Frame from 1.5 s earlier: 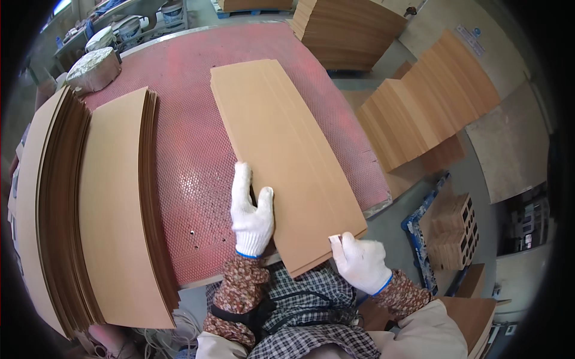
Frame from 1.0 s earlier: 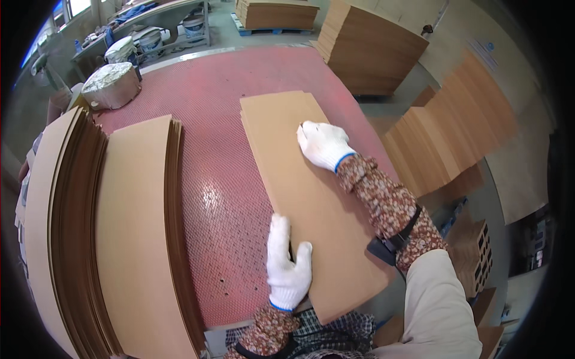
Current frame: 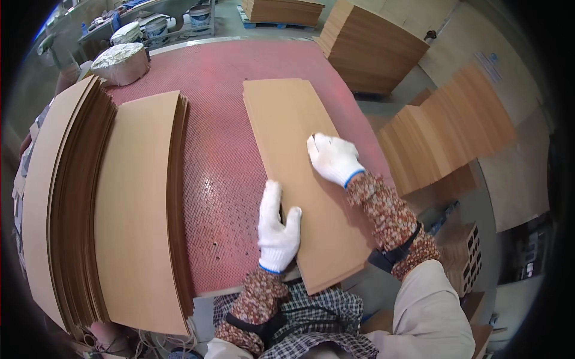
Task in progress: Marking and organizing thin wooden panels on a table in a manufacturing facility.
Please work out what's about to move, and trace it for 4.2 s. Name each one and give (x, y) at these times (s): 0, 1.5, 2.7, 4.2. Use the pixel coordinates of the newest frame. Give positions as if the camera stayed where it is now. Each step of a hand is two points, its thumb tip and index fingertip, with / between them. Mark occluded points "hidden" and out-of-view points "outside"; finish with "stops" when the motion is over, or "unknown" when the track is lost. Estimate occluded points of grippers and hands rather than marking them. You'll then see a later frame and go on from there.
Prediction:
small folded sandpaper piece: (312, 137) (307, 161) (306, 147) (308, 192)
right hand: (313, 142)/(319, 148) (309, 166)/(316, 170) (305, 152)/(313, 158) (307, 199)/(314, 201)

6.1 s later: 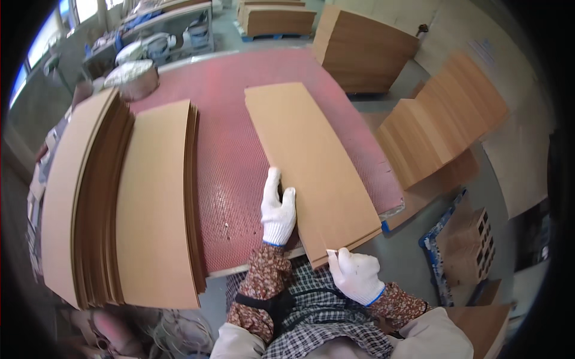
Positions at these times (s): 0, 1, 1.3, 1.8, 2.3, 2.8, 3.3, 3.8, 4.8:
small folded sandpaper piece: (332, 252) (355, 240) (324, 256) (216, 283) (229, 281) (384, 252) (375, 251) (339, 152) (327, 118)
thin wooden panel: (305, 162) (297, 177) (261, 192) (165, 208) (154, 202) stops
left hand: (290, 190)/(274, 170) (263, 254)/(261, 238) (226, 271)/(217, 254) (182, 299)/(169, 291) (184, 307)/(173, 294) (297, 208)/(276, 188) (300, 214)/(276, 191) (304, 227)/(282, 201) (308, 228)/(287, 202)
right hand: (329, 258)/(342, 264) (352, 246)/(354, 247) (323, 255)/(321, 246) (214, 286)/(217, 281) (232, 294)/(228, 282) (382, 256)/(385, 259) (373, 255)/(376, 254) (339, 156)/(345, 158) (328, 121)/(333, 124)

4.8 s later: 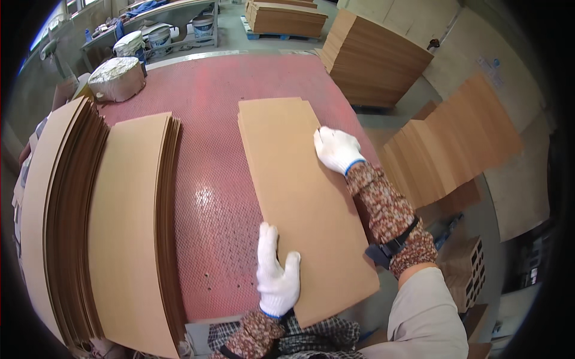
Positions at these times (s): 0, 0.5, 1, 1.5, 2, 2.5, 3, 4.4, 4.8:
small folded sandpaper piece: (318, 132) (363, 265) (358, 290) (343, 240) (297, 106) (292, 96) (337, 208) (322, 212) (289, 107)
left hand: (290, 258)/(266, 229) (286, 244)/(262, 215) (285, 243)/(261, 214) (285, 250)/(266, 222) (294, 262)/(275, 235) (292, 262)/(274, 234) (288, 245)/(267, 216) (286, 245)/(266, 219) (294, 260)/(277, 233)
right hand: (318, 135)/(324, 139) (362, 270)/(370, 274) (354, 294)/(363, 300) (343, 250)/(348, 249) (296, 110)/(302, 112) (293, 102)/(296, 105) (337, 218)/(340, 216) (324, 218)/(328, 219) (288, 113)/(292, 114)

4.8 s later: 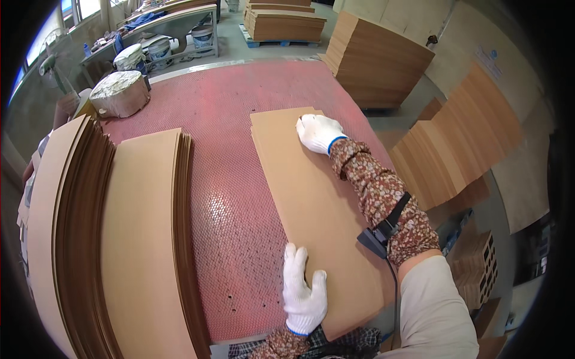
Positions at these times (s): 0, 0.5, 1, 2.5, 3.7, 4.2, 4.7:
small folded sandpaper piece: (300, 119) (289, 107) (330, 209) (295, 154) (260, 130) (302, 231) (286, 240)
left hand: (316, 276)/(299, 251) (315, 272)/(296, 246) (299, 252)/(278, 226) (302, 258)/(284, 232) (250, 181)/(234, 157) stops
right hand: (300, 126)/(304, 126) (291, 115)/(294, 116) (328, 215)/(338, 218) (295, 162)/(302, 163) (257, 134)/(269, 140) (298, 238)/(306, 240) (283, 244)/(297, 253)

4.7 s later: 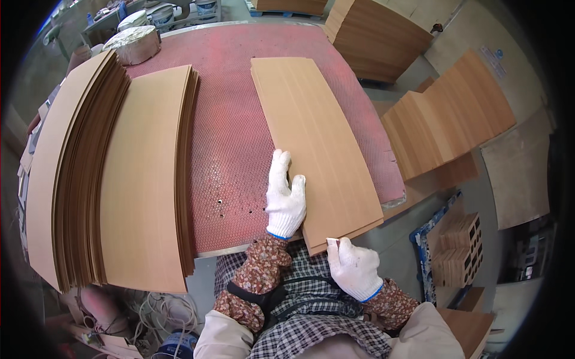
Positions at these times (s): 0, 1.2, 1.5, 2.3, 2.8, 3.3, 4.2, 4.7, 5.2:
small folded sandpaper piece: (332, 241) (278, 83) (270, 61) (267, 113) (312, 106) (303, 118) (172, 130) (168, 130) (325, 138)
thin wooden panel: (314, 144) (314, 144) (314, 144) (314, 144) (267, 81) (257, 86) (147, 99) (135, 98) (135, 98)
left hand: (298, 179)/(284, 154) (305, 207)/(293, 184) (301, 197)/(290, 173) (248, 92)/(238, 77) (249, 109)/(240, 94) (229, 123)/(222, 113) (131, 156)/(126, 153) (132, 157)/(127, 147) (239, 96)/(227, 86)
right hand: (330, 245)/(340, 253) (271, 68)/(275, 69) (271, 68)/(275, 69) (264, 117)/(274, 123) (309, 105)/(316, 114) (299, 120)/(307, 130) (169, 129)/(173, 136) (170, 137)/(173, 133) (321, 140)/(327, 147)

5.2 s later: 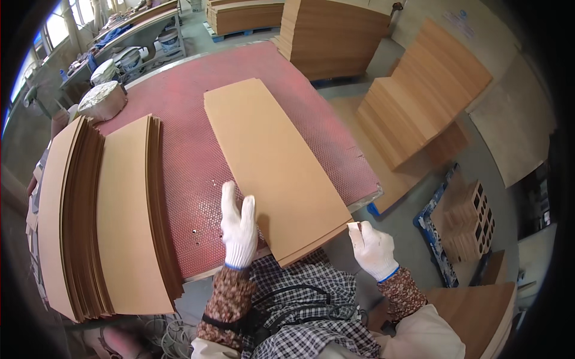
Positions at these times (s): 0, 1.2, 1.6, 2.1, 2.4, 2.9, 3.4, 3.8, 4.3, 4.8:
small folded sandpaper piece: (354, 225) (287, 117) (261, 79) (265, 87) (301, 138) (348, 224) (334, 226) (281, 126) (250, 75) (245, 89)
left hand: (249, 201)/(230, 184) (266, 214)/(247, 191) (272, 218)/(253, 196) (270, 214)/(249, 191) (265, 206)/(245, 183) (262, 200)/(241, 179) (262, 202)/(243, 182) (269, 210)/(251, 188) (276, 215)/(256, 194) (246, 189)/(226, 167)
right hand: (350, 230)/(356, 233) (287, 123)/(294, 126) (262, 83)/(267, 84) (265, 90)/(270, 92) (301, 141)/(309, 143) (345, 229)/(354, 233) (333, 230)/(339, 229) (282, 131)/(289, 134) (247, 79)/(256, 82) (243, 92)/(251, 94)

